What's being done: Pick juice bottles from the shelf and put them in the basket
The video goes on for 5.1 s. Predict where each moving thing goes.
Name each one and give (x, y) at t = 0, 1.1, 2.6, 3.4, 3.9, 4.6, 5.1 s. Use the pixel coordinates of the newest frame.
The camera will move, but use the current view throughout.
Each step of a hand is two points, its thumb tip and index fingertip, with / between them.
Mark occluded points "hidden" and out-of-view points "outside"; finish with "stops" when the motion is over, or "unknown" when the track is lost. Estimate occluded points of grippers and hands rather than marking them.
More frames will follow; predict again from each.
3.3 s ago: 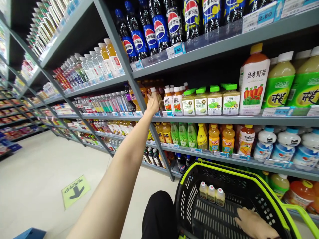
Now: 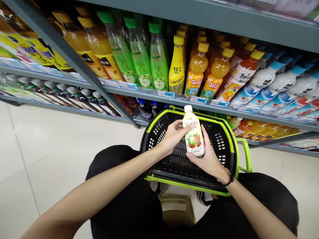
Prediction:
pale yellow drink bottle with white cap: (193, 133) (196, 131) (202, 129) (200, 130) (203, 132) (207, 143) (203, 142)
left hand: (195, 125)/(190, 124) (197, 132)/(191, 120) (198, 134)/(197, 119) (200, 135)/(196, 124) (203, 132)/(202, 126) (208, 148)/(201, 143) unknown
right hand: (186, 154)/(201, 126) (189, 150)/(195, 131) (211, 129)/(198, 131) (202, 140)/(213, 126) (211, 143)/(219, 131) (207, 140)/(212, 139) (211, 131)/(211, 135)

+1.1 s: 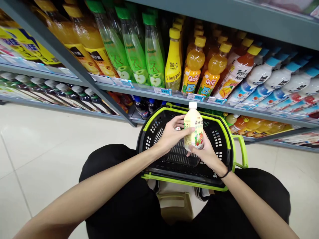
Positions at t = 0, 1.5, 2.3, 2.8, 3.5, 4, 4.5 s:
pale yellow drink bottle with white cap: (193, 128) (200, 126) (198, 127) (201, 129) (205, 141) (201, 139) (198, 138)
left hand: (195, 129)/(189, 117) (195, 131)/(194, 116) (198, 132)/(194, 121) (201, 128)/(200, 123) (205, 145)/(199, 140) unknown
right hand: (186, 147)/(193, 128) (209, 126)/(196, 129) (200, 138)/(211, 122) (209, 140)/(216, 127) (205, 137)/(210, 136) (208, 128)/(209, 132) (211, 138)/(212, 141)

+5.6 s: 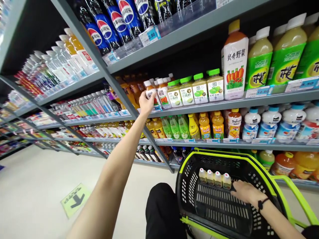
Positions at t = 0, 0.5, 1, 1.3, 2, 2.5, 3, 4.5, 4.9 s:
small carrot juice bottle with white label: hidden (187, 134) (202, 157) (203, 156) (204, 158) (205, 158) (206, 158) (218, 166) (220, 169)
right hand: (233, 192)/(234, 191) (214, 168)/(212, 173) (208, 176)/(210, 162) (209, 171)/(208, 161) (212, 169)/(213, 164) (213, 169)/(214, 164) (215, 165)/(215, 160) (229, 171)/(217, 182) (225, 172)/(218, 189)

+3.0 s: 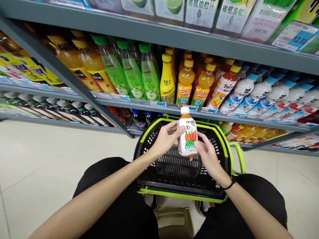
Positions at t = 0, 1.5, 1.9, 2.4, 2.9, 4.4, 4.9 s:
small carrot juice bottle with white label: (187, 133) (207, 147) (207, 150) (204, 144) (189, 140) (170, 152) (166, 158)
left hand: (187, 128)/(187, 123) (196, 153)/(199, 127) (198, 158)/(198, 132) (194, 146)/(199, 127) (181, 126)/(188, 129) (175, 154)/(172, 150) (181, 80)/(185, 81)
right hand: (194, 142)/(192, 134) (211, 148)/(192, 160) (205, 149)/(191, 166) (210, 141)/(189, 155) (189, 146)/(191, 139) (194, 163)/(191, 159) (192, 167)/(189, 163)

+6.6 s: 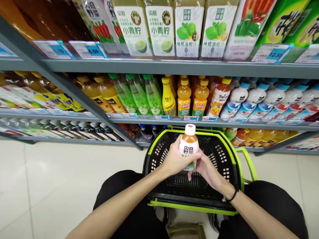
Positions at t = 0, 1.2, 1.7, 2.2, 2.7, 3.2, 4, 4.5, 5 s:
small carrot juice bottle with white label: (189, 147) (190, 148) (191, 144) (202, 146) stops
left hand: (200, 156)/(192, 143) (198, 154)/(191, 143) (192, 146)/(191, 137) (200, 158)/(198, 134) (202, 163)/(197, 134) (200, 161)/(196, 134) stops
right hand: (197, 151)/(186, 144) (195, 156)/(187, 151) (195, 153)/(193, 142) (208, 144)/(192, 149) (209, 145)/(192, 150) (209, 145)/(192, 149) (208, 146)/(191, 150) stops

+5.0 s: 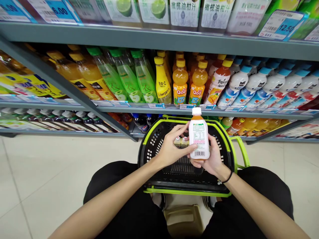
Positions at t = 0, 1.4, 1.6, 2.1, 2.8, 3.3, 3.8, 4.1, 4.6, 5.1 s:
small carrot juice bottle with white label: (198, 135) (187, 136) (187, 137) (181, 133) (179, 142) stops
left hand: (196, 147)/(192, 122) (187, 135)/(189, 132) (186, 134)/(188, 129) (175, 121)/(178, 121) (179, 125)/(183, 128) (176, 123)/(181, 128) (176, 124)/(181, 129) (177, 124)/(182, 129) (176, 125)/(182, 129) (173, 125)/(183, 125)
right hand: (204, 133)/(186, 140) (185, 156)/(192, 134) (185, 155)/(192, 134) (195, 138)/(179, 148) (190, 143)/(178, 149) (189, 144)/(176, 153) (187, 148)/(176, 160) (187, 149)/(177, 161) (187, 149)/(179, 159) (183, 155)/(182, 146)

